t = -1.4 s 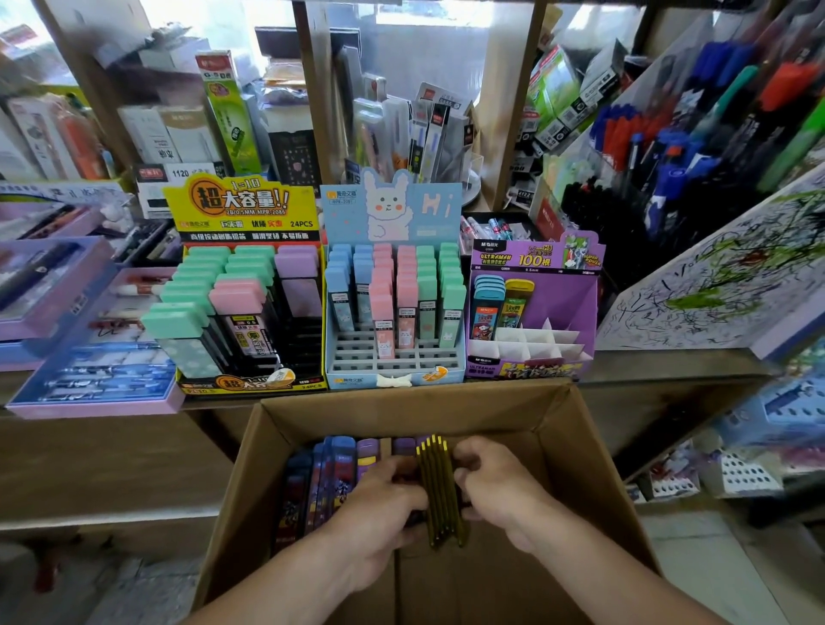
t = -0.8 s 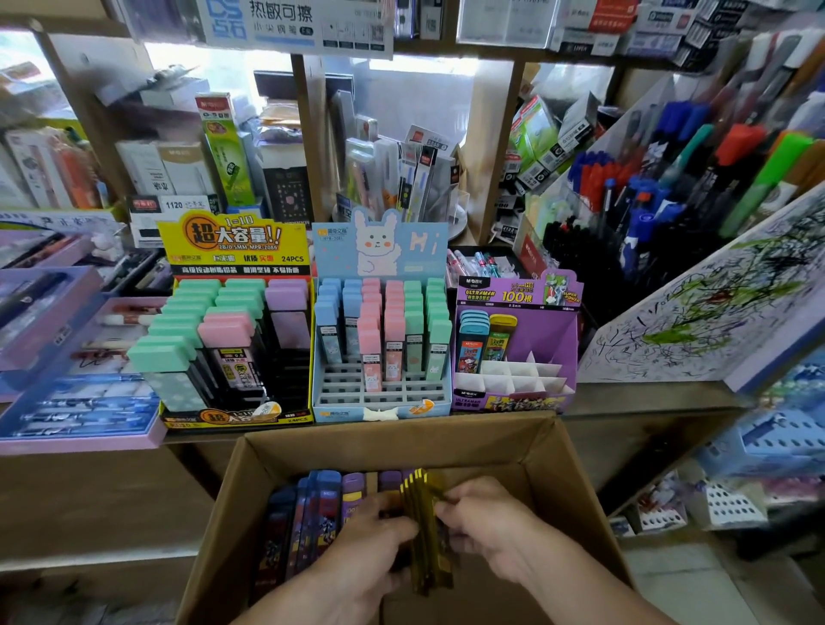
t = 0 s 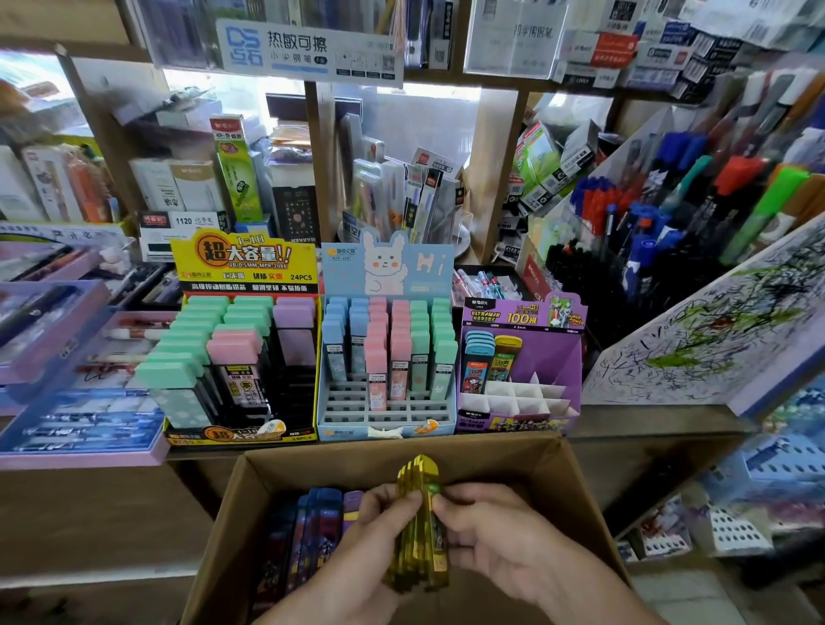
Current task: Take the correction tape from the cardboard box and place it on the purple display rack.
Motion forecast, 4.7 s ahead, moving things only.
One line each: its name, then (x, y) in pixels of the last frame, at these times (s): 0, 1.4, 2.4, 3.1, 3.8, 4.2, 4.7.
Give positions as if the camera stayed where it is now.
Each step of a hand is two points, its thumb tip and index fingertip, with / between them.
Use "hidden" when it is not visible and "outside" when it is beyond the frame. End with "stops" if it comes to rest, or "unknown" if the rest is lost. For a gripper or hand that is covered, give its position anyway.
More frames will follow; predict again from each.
yellow correction tape case: (434, 523) (538, 345) (503, 355) (504, 355) (504, 355) (504, 355) hidden
yellow correction tape case: hidden (404, 483) (410, 484) (420, 482) (467, 453) (534, 364) (520, 347)
yellow correction tape case: hidden hidden hidden hidden (411, 489) (403, 480) (400, 474)
yellow correction tape case: (410, 526) (369, 486) (374, 489) (381, 488) (380, 489) (375, 477) (370, 475)
left hand: (425, 500)/(416, 498) (415, 483)/(418, 471) (422, 482)/(428, 484) (423, 498)/(431, 484) (425, 499)/(433, 484) (418, 484)/(426, 474) (416, 481)/(423, 471)
right hand: (426, 510)/(418, 503) (548, 358)/(546, 357) (511, 359)/(517, 385) (435, 456)/(433, 478) (473, 445)/(471, 455) (543, 370)/(539, 371) (532, 350)/(525, 353)

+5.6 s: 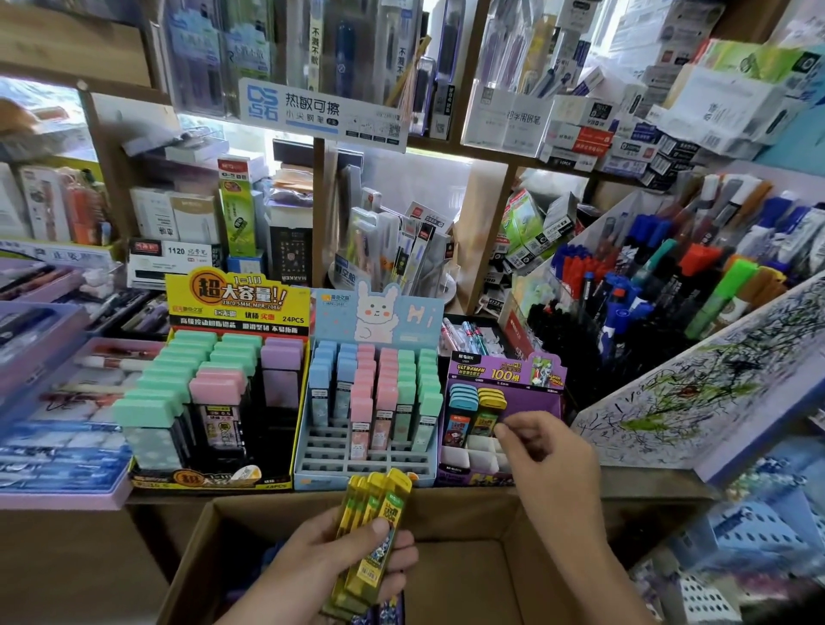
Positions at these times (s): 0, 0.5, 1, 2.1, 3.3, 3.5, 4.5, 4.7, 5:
yellow correction tape case: (379, 535) (407, 541) (489, 462) (486, 426) (488, 423) (488, 423) hidden hidden hidden
yellow correction tape case: hidden hidden (378, 545) (374, 544) (418, 521) (458, 468) (488, 428) stops
left hand: (394, 537)/(400, 530) (402, 527)/(410, 525) (390, 535)/(399, 533) (389, 535)/(394, 525) (362, 539)/(352, 551) (380, 529)/(397, 540) (381, 516)/(397, 523) (382, 520)/(397, 522) (389, 528)/(393, 520)
right hand: (498, 430)/(499, 430) (408, 518)/(413, 530) (495, 459)/(488, 451) (487, 425)/(498, 449) (425, 515)/(424, 523) (470, 471)/(465, 468) (489, 429)/(495, 448) (488, 431)/(494, 445) (485, 447)/(496, 451)

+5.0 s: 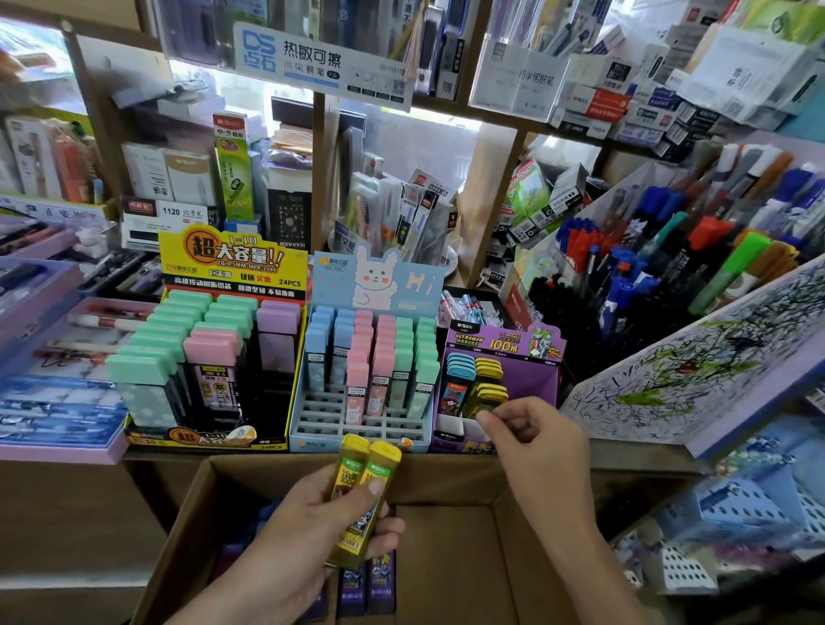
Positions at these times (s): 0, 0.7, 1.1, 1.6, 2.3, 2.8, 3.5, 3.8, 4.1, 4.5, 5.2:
yellow correction tape case: (366, 504) (377, 514) (473, 429) (497, 388) (485, 399) (484, 400) (484, 400) (484, 400) hidden hidden hidden
yellow correction tape case: (346, 487) (354, 484) (343, 499) (344, 501) (346, 502) (353, 503) (383, 514) (438, 468) (502, 406) (490, 412) (484, 414)
left hand: (382, 489)/(386, 482) (395, 492)/(403, 479) (364, 465)/(379, 477) (364, 470)/(371, 476) (368, 472)/(374, 481) (364, 474)/(380, 483) (390, 501)/(400, 505) (365, 517)/(355, 505) (360, 523)/(349, 518) (362, 526)/(351, 520) (358, 546)/(351, 527)
right hand: (481, 415)/(491, 420) (395, 482)/(391, 489) (492, 424)/(486, 424) (514, 389)/(512, 382) (493, 400)/(487, 400) (502, 405)/(507, 410) (400, 481)/(398, 481) (457, 452)/(456, 449) (530, 401)/(524, 394) (507, 404)/(503, 393) (485, 428)/(486, 432)

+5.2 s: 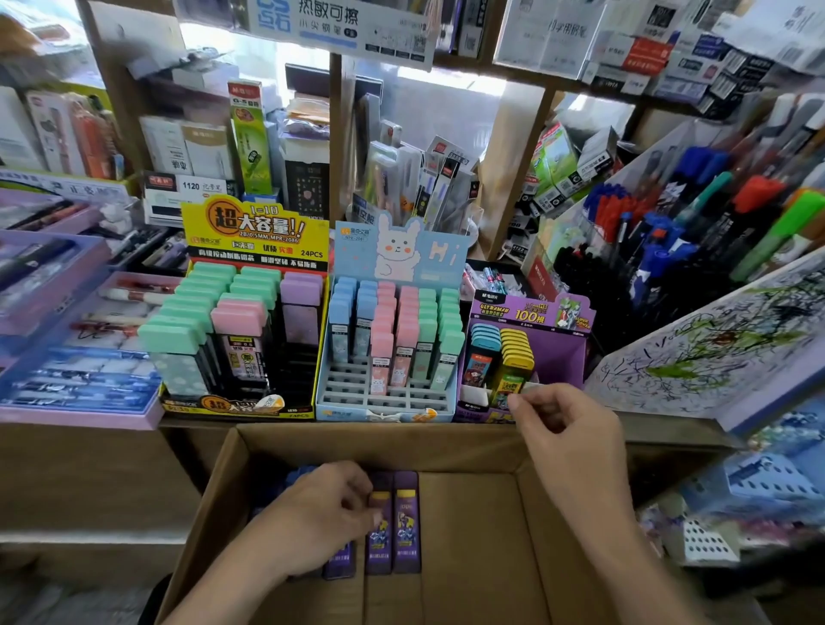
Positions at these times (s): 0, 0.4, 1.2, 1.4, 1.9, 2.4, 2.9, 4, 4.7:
purple correction tape case: (406, 522) (406, 522) (420, 545) (420, 539) (394, 535) (390, 534) (388, 532) (386, 527) (381, 531)
purple correction tape case: (379, 526) (379, 526) (379, 526) (379, 526) (379, 537) hidden hidden (361, 521) (363, 539)
purple correction tape case: (339, 558) (339, 558) (343, 558) (344, 558) (341, 538) (343, 540) (341, 543) (348, 548) (372, 519)
left hand: (385, 511)/(377, 493) (387, 546)/(384, 502) (375, 556)/(378, 488) (368, 551)/(372, 482) (341, 540)/(354, 496) (336, 555)/(354, 514) (326, 552)/(341, 510) (339, 570)/(363, 524) (358, 544)/(365, 501)
right hand: (511, 398)/(513, 402) (431, 512)/(411, 508) (393, 530)/(395, 513) (405, 516)/(399, 507) (384, 524)/(380, 515) (386, 533)/(398, 493) (389, 532)/(395, 510) (363, 534)/(359, 522) (362, 526)/(360, 520)

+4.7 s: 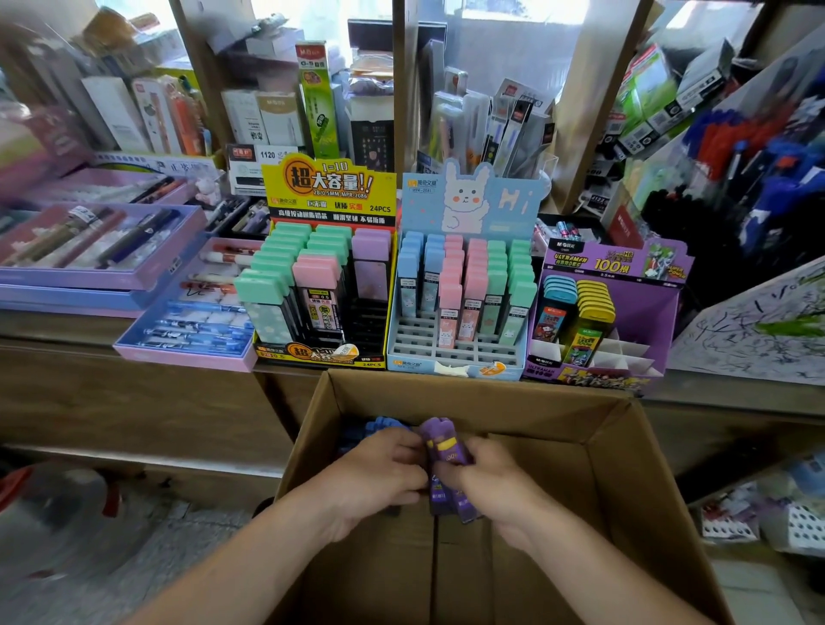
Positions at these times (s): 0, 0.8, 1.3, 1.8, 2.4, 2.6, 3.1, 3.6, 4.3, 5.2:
purple correction tape case: (452, 469) (517, 446) (592, 408) (670, 298) (629, 313) (622, 317) (625, 315) (625, 315) hidden hidden
purple correction tape case: (437, 469) (494, 428) (504, 421) (503, 428) (505, 431) (509, 430) (514, 430) (530, 429) (647, 349) (649, 286)
purple correction tape case: (442, 459) (471, 424) (477, 412) (479, 417) (482, 421) (486, 421) (488, 420) (490, 420) (487, 426) (490, 429)
left hand: (429, 483)/(434, 445) (494, 426)/(517, 425) (501, 411)/(515, 418) (502, 420)/(522, 428) (506, 425)/(522, 433) (511, 426)/(527, 436) (515, 427)/(526, 429) (526, 429)/(531, 424) (499, 410)/(528, 430) (504, 417)/(524, 424)
right hand: (433, 469)/(430, 462) (501, 420)/(482, 406) (577, 408)/(582, 395) (674, 310)/(671, 307) (633, 310)/(627, 331) (630, 306)/(632, 340) (655, 305)/(652, 332) (544, 395)/(542, 419) (652, 353)/(648, 348) (652, 294)/(658, 281)

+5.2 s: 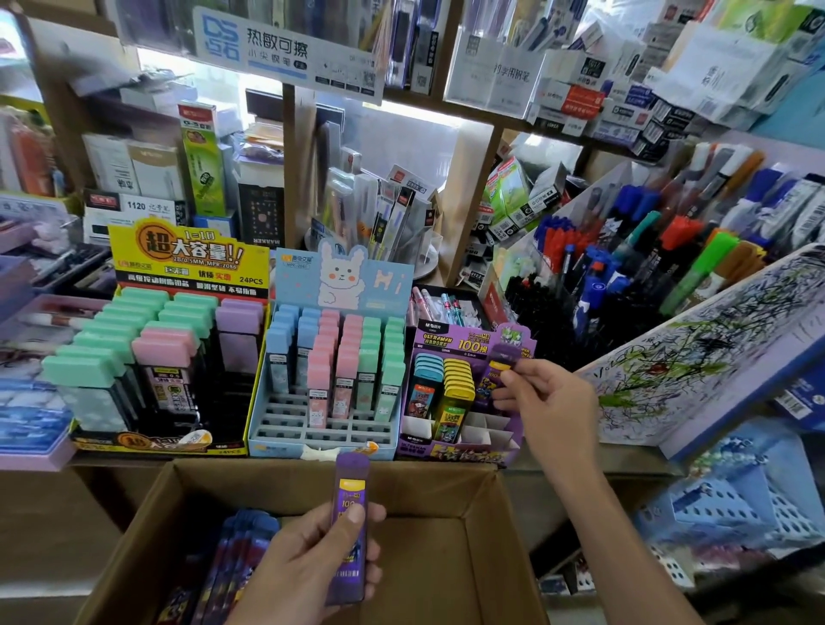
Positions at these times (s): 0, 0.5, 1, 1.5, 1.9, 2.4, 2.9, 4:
purple correction tape case: (498, 370) (483, 396) (478, 395) (478, 395) (478, 395) hidden hidden hidden
purple correction tape case: (348, 526) (351, 529) (351, 525) (369, 535) (431, 483) (511, 402) (494, 380) (489, 396)
left hand: (362, 511)/(385, 516) (360, 508)/(383, 523) (363, 509)/(386, 526) (388, 534)/(403, 540) (326, 551)/(322, 543) (265, 563)/(277, 542) (267, 559)/(281, 523) (272, 565)/(275, 542)
right hand: (506, 373)/(507, 363) (487, 394)/(485, 397) (492, 411)/(490, 412) (373, 497)/(371, 515) (445, 461)/(439, 467) (522, 395)/(518, 389) (504, 372)/(490, 357) (490, 385)/(489, 392)

